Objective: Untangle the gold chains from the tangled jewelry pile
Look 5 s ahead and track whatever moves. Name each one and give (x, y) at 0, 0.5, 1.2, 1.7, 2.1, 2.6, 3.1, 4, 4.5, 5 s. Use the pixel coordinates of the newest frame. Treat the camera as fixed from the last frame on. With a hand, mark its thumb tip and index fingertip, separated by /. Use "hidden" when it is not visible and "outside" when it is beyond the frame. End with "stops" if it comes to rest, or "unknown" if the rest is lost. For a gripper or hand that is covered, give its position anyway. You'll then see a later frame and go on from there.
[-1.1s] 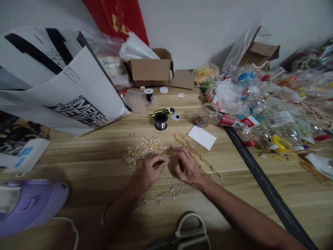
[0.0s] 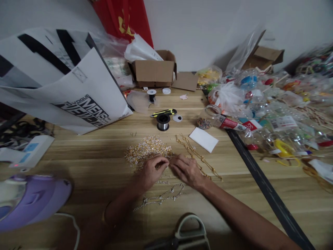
thin beaded jewelry strand: (170, 163) (169, 162) (169, 163) (173, 157) (174, 157) stops
left hand: (167, 163)/(169, 165) (166, 162)/(168, 165) (165, 163)/(168, 166) (160, 155)/(163, 155) (164, 160)/(166, 161) (157, 155)/(163, 153) (163, 159)/(163, 162) (167, 162)/(168, 163) (165, 159)/(168, 161) (160, 155)/(161, 158)
right hand: (173, 166)/(171, 166) (173, 165)/(170, 165) (173, 166)/(170, 165) (177, 158)/(176, 160) (178, 156)/(177, 159) stops

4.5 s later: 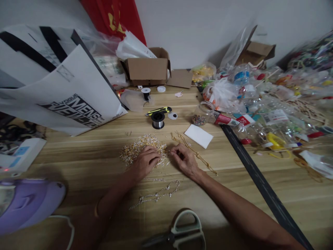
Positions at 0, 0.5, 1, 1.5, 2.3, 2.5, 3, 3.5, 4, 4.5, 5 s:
left hand: (160, 157)/(163, 159) (155, 153)/(156, 156) (154, 156)/(154, 159) (153, 155)/(155, 157) (157, 157)/(156, 160) (158, 159)/(157, 162) (156, 156)/(157, 157) (160, 159)/(160, 160) (158, 156)/(158, 159) (160, 159)/(160, 161) (159, 156)/(160, 159)

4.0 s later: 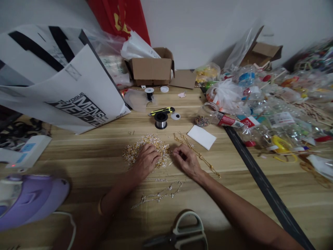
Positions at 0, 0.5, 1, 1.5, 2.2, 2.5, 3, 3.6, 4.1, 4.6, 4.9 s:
thin beaded jewelry strand: (172, 153) (172, 153) (171, 153) (169, 159) stops
left hand: (161, 156)/(161, 159) (163, 159)/(163, 161) (162, 156)/(163, 159) (165, 159)/(164, 159) (167, 162)/(166, 158) stops
right hand: (175, 154)/(175, 156) (175, 154)/(175, 156) (175, 154)/(175, 156) (173, 161)/(171, 161) (172, 163)/(169, 163) stops

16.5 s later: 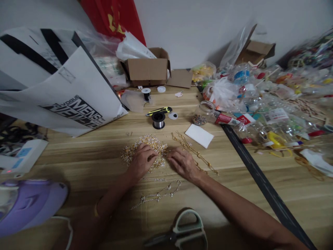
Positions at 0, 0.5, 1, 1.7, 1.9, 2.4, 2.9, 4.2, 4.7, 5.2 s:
left hand: (157, 155)/(158, 158) (158, 160)/(158, 163) (158, 160)/(158, 162) (156, 155)/(157, 157) (156, 156)/(157, 158) (161, 165)/(161, 165) (158, 158)/(158, 162) (156, 163)/(157, 166) stops

